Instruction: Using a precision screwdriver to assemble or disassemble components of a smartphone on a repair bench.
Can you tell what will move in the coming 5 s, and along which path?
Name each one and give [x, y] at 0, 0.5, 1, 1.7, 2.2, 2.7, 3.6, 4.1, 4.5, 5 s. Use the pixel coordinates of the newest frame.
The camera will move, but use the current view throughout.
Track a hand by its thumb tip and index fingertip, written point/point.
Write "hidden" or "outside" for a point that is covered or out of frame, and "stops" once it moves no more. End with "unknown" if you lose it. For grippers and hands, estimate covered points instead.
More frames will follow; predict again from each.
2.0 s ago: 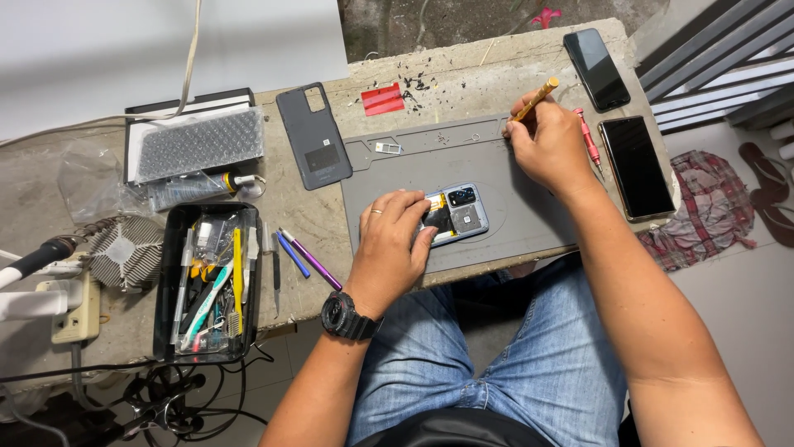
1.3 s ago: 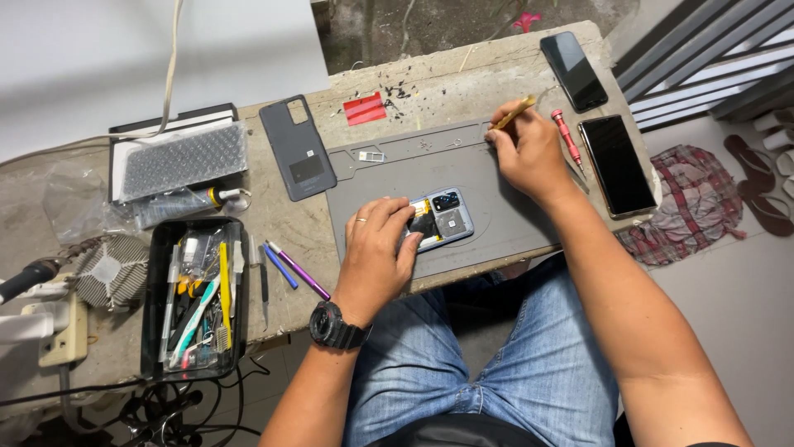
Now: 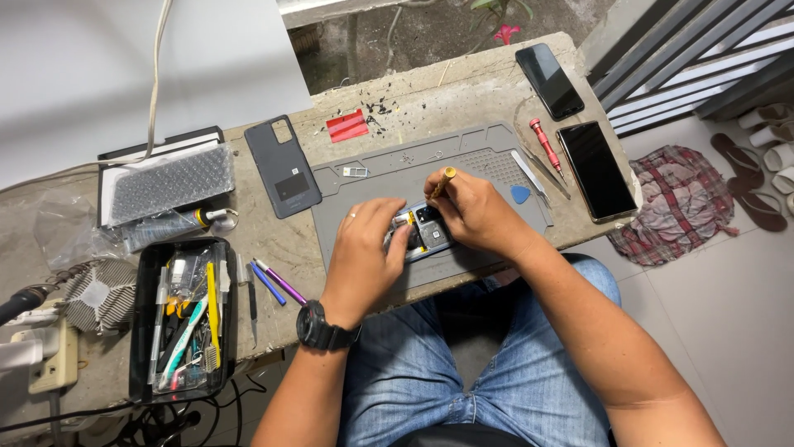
gold precision screwdriver: [442, 184] [440, 179] [443, 179] hidden hidden hidden [442, 182] [516, 115] [501, 119] [500, 118]
left hand: [408, 228]/[406, 201] [430, 193]/[435, 168] [452, 189]/[447, 171] [436, 200]/[430, 151] [419, 200]/[426, 159] [434, 232]/[427, 201] [441, 241]/[427, 206] stops
right hand: [436, 200]/[426, 192] [440, 195]/[429, 187] [433, 197]/[435, 194] [431, 193]/[424, 173] [432, 188]/[417, 168] [428, 189]/[414, 163] [429, 188]/[427, 188] [483, 131]/[490, 120] [477, 134]/[482, 124] [477, 137]/[481, 130]

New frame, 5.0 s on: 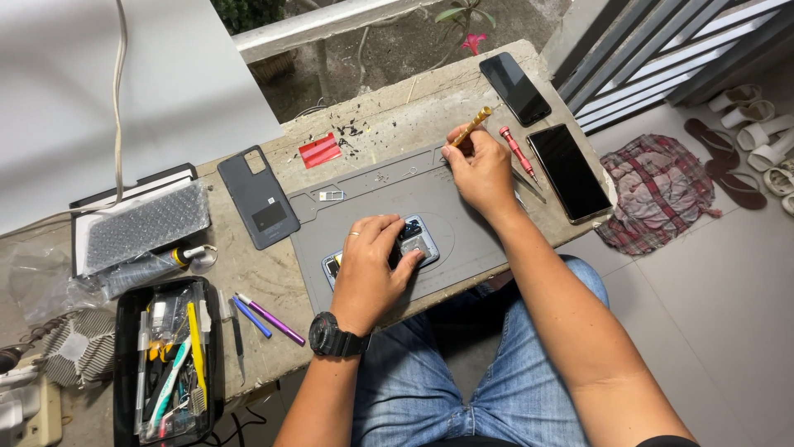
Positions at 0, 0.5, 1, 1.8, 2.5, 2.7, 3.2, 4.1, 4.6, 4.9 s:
gold precision screwdriver: [469, 129] [465, 129] [464, 128] [464, 131] [444, 144] [456, 137] [470, 222] [450, 226] stops
left hand: [421, 253]/[404, 223] [422, 253]/[404, 223] [421, 253]/[404, 223] [422, 254]/[405, 223] [420, 252]/[403, 222] [393, 230]/[396, 210] [384, 229]/[397, 210] [389, 230]/[400, 212] [402, 231]/[409, 211] [456, 233]/[452, 213]
right hand: [449, 150]/[452, 142] [448, 148]/[450, 141] [446, 150]/[448, 142] [441, 152]/[445, 143] [431, 157]/[433, 152] [437, 156]/[440, 148] [439, 242]/[443, 233] [431, 239]/[428, 233] [427, 238]/[427, 232] [436, 236]/[435, 239]

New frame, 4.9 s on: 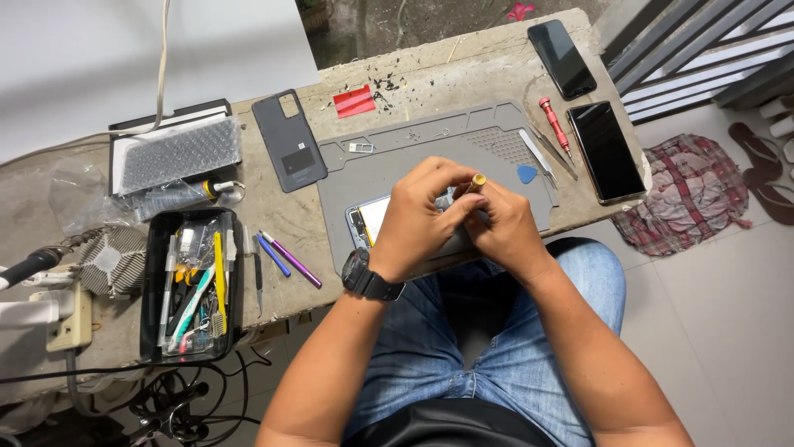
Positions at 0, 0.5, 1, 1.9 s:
left hand: [483, 195]/[482, 174] [468, 199]/[472, 151] [460, 199]/[472, 164] [429, 234]/[406, 193]
right hand: [461, 199]/[459, 202] [475, 196]/[470, 166] [456, 188]/[447, 166] [454, 196]/[446, 159]

